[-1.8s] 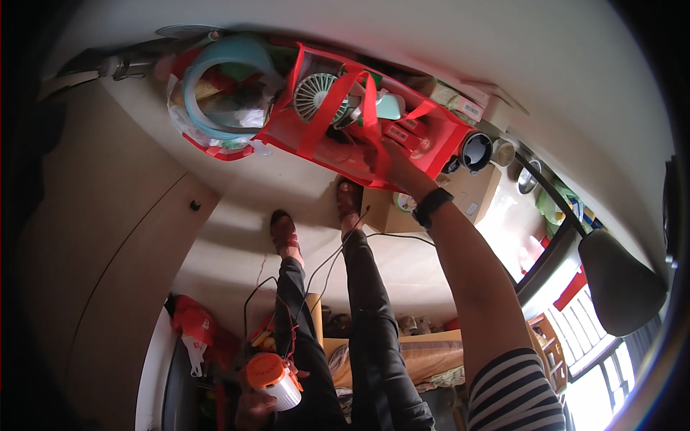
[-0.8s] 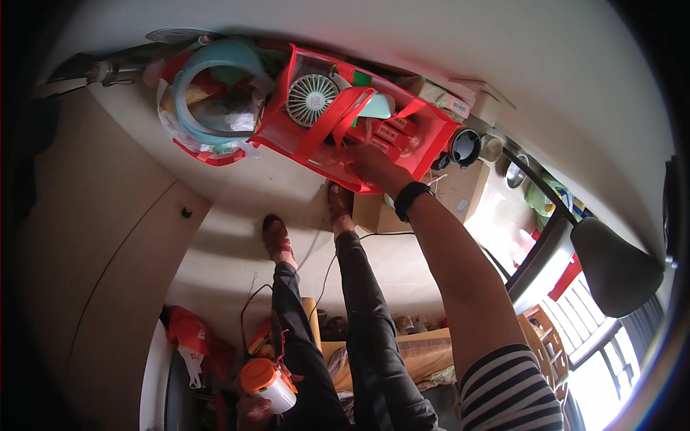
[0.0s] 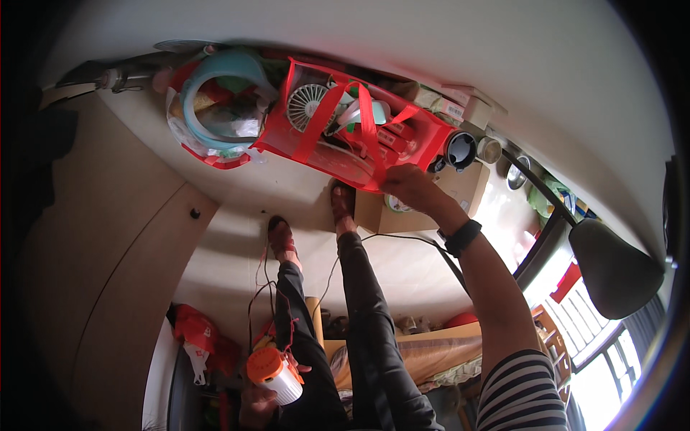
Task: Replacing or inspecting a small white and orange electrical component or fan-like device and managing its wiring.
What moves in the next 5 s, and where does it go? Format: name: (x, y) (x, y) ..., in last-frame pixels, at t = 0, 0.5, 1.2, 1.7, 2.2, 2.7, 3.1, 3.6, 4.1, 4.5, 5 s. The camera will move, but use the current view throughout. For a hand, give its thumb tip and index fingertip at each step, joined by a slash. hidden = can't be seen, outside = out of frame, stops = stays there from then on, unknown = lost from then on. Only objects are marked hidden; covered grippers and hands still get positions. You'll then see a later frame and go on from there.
white and orange mini fan: (275, 375) (276, 374) (276, 376) (279, 373) (287, 372) (285, 370) (293, 374) (307, 362) (288, 348) (264, 350) (265, 363)
white charging cables: (345, 148) (345, 148) (345, 148) (339, 155) (400, 212) (332, 312) (282, 311) (305, 291) (326, 297) (297, 312) (293, 344)
black USB cable: (256, 296) (256, 296) (253, 298) (248, 300) (243, 304) (234, 310) (229, 314) (249, 300) (267, 290) (278, 288) (284, 291)
small round green tin: (398, 201) (398, 201) (398, 201) (398, 201) (398, 201) (398, 201) (398, 201) (398, 201) (398, 201) (398, 201) (354, 204)
left hand: (278, 390)/(271, 365) (256, 375)/(284, 357) (281, 398)/(275, 354) (278, 392)/(284, 354) (287, 390)/(281, 351) (283, 387)/(290, 353) (292, 391)/(299, 353) (299, 376)/(304, 343) (278, 361)/(293, 329) (247, 356)/(264, 331) (244, 371)/(262, 351)
right hand: (383, 189)/(383, 184) (391, 184)/(390, 185) (390, 175)/(389, 174) (372, 166)/(364, 158) (409, 198)/(400, 196) (360, 295)/(352, 279) (333, 321)/(324, 310) (315, 310)/(309, 300) (314, 289)/(308, 279) (316, 264)/(319, 253) (350, 206)/(357, 189)

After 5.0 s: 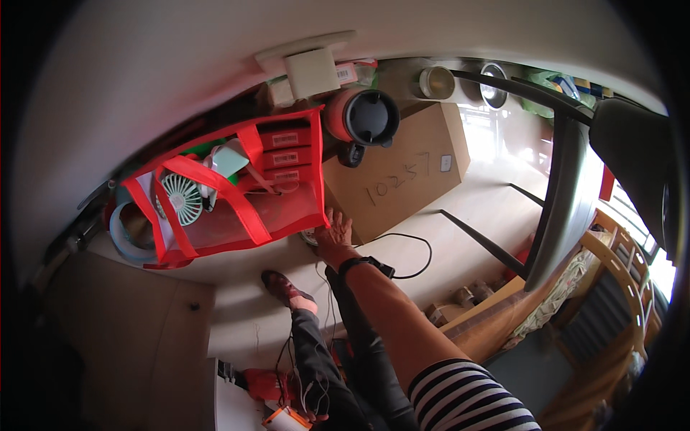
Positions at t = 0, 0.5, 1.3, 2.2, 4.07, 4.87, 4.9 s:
white and orange mini fan: (287, 420) (296, 426) (304, 417) (307, 417) (288, 422) stops
white charging cables: (313, 393) (319, 394) (306, 366) (295, 360) (266, 367) (275, 365) (274, 365)
black USB cable: (282, 350) (282, 356) (269, 370) (275, 375) (262, 383) stops
small round green tin: (312, 236) (320, 242) (352, 203) stops
left hand: outside/(283, 410) (281, 430)/(295, 411) (290, 422)/(304, 402) (300, 422)/(317, 408) (275, 429)/(300, 411) stops
right hand: (320, 231)/(319, 211) (331, 243)/(339, 227) (296, 269)/(294, 262) (196, 262)/(192, 257) (170, 251)/(160, 241) (177, 262)/(170, 254) (178, 265)/(171, 255)

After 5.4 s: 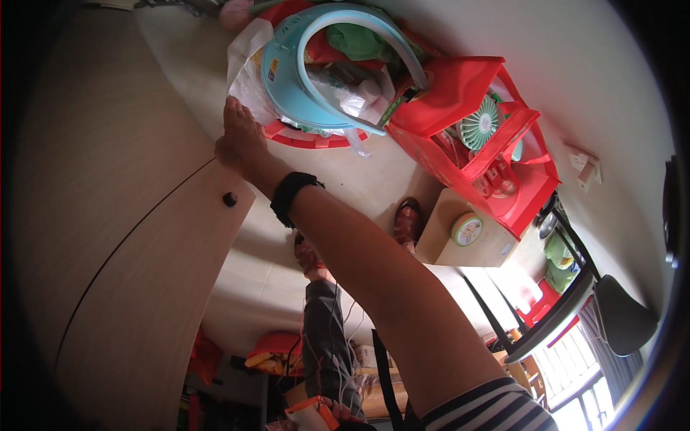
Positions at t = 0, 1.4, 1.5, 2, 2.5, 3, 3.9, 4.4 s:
white and orange mini fan: (310, 416) (317, 407) (318, 406) (341, 427) outside outside outside hidden
white charging cables: (345, 345) (349, 346) (349, 348) (374, 368) (441, 397) (484, 403) (514, 412) hidden
black USB cable: (291, 351) (306, 354) (304, 356) (343, 324) (416, 411) (470, 398) (504, 375) hidden
left hand: (292, 424)/(327, 405) (298, 412)/(327, 394) (299, 410)/(325, 392) outside/(329, 409) outside outside outside/(460, 430) unknown
right hand: (227, 140)/(235, 98) (354, 363)/(355, 360) (354, 383)/(353, 378) (375, 375)/(372, 381) (441, 382)/(425, 381) (503, 383)/(491, 386) outside unknown

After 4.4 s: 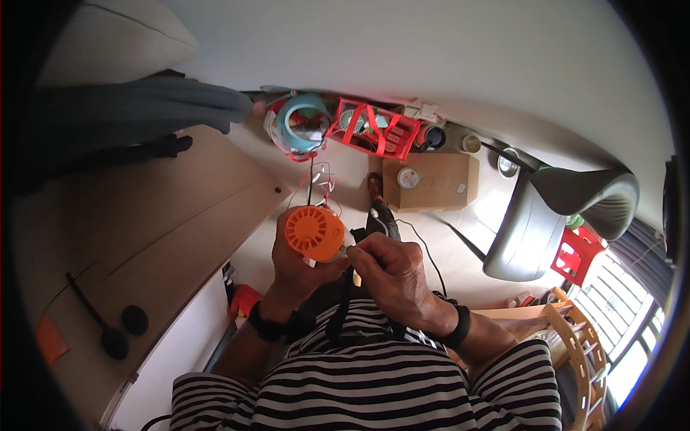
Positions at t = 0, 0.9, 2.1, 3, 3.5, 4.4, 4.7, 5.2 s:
white and orange mini fan: (315, 233) (188, 389) (207, 381) (233, 394) (276, 352) (192, 387) (179, 363) (176, 381)
white charging cables: (326, 189) (255, 420) (249, 389) (286, 382) (328, 342) outside (352, 420) outside
black USB cable: (310, 181) hidden hidden hidden hidden (124, 322) (114, 277) (148, 339)
left hand: (349, 262)/(311, 213) (197, 426)/(178, 329) (204, 391)/(216, 353) (228, 399)/(268, 369) (247, 365)/(266, 279) (277, 422)/(218, 374) (252, 385)/(191, 371) (218, 430)/(152, 309)
right hand: (354, 252)/(353, 257) outside (261, 400)/(266, 400) (308, 385)/(284, 368) (344, 362)/(316, 340) outside outside/(361, 428) outside

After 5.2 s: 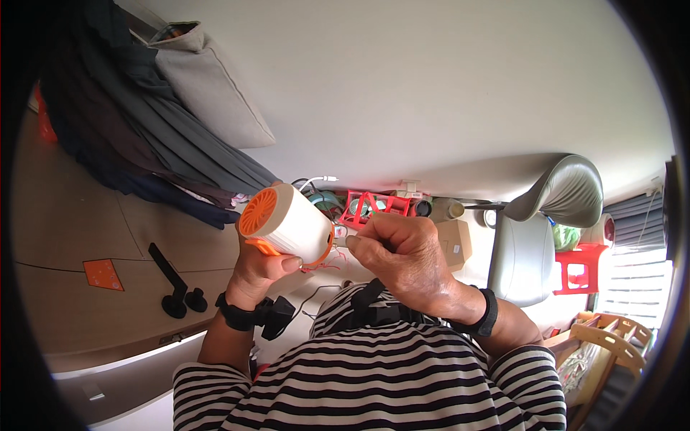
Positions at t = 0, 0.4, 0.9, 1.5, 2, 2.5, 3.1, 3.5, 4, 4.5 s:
white and orange mini fan: (287, 224) (290, 233) (287, 237) (283, 229) (275, 236) (278, 237) (289, 246) (231, 203) (210, 213) (194, 232)
white charging cables: (341, 239) (345, 246) (341, 248) (339, 237) (331, 250) (331, 252) (336, 242) (317, 206) (297, 205) (299, 218)
black USB cable: (303, 181) (305, 181) (303, 180) (298, 179) (294, 184) (302, 180) (305, 184) (287, 166) (254, 171) (273, 181)
left hand: (294, 257)/(288, 198) (299, 274)/(294, 197) (303, 277)/(302, 207) (293, 266)/(287, 189) (281, 274)/(284, 210) (287, 292)/(286, 207) (306, 283)/(304, 215) (221, 231)/(246, 176) (191, 240)/(229, 203) (175, 270)/(210, 218)
right hand: (353, 242)/(361, 255) (354, 251)/(360, 263) (353, 251)/(355, 265) (348, 246)/(347, 240) (344, 253)/(338, 259) (342, 256)/(335, 273) (350, 258)/(347, 276) (424, 162)/(409, 176) (399, 174)/(389, 185) (360, 198)/(348, 208)

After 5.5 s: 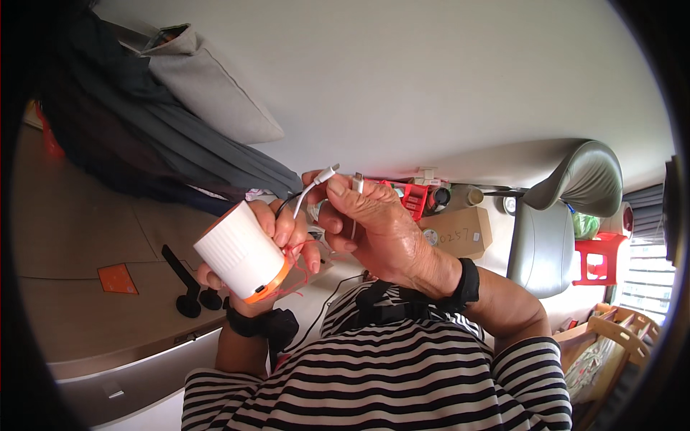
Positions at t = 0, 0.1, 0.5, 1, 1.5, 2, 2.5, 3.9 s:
white and orange mini fan: (244, 253) (246, 248) (245, 241) (248, 225) (252, 238) (246, 242) (165, 264) (159, 334)
white charging cables: (319, 181) (318, 178) (313, 191) (340, 233) (337, 240) (335, 239) (444, 201) hidden
black USB cable: (287, 200) (289, 200) (285, 196) (264, 174) (263, 176) (258, 177) (260, 200) (239, 242)
left hand: (210, 290)/(261, 236) (213, 280)/(263, 232) (209, 266)/(265, 229) (239, 258)/(265, 205) (264, 281)/(271, 213) (255, 284)/(255, 213) (169, 300)/(169, 242) (157, 326)/(185, 333)
right hand: (333, 178)/(307, 190) (331, 176)/(307, 185) (320, 173)/(306, 183) (315, 245)/(312, 255) (312, 252)/(316, 267) (316, 247)/(320, 262) (440, 169)/(434, 182) (348, 208)/(349, 209)

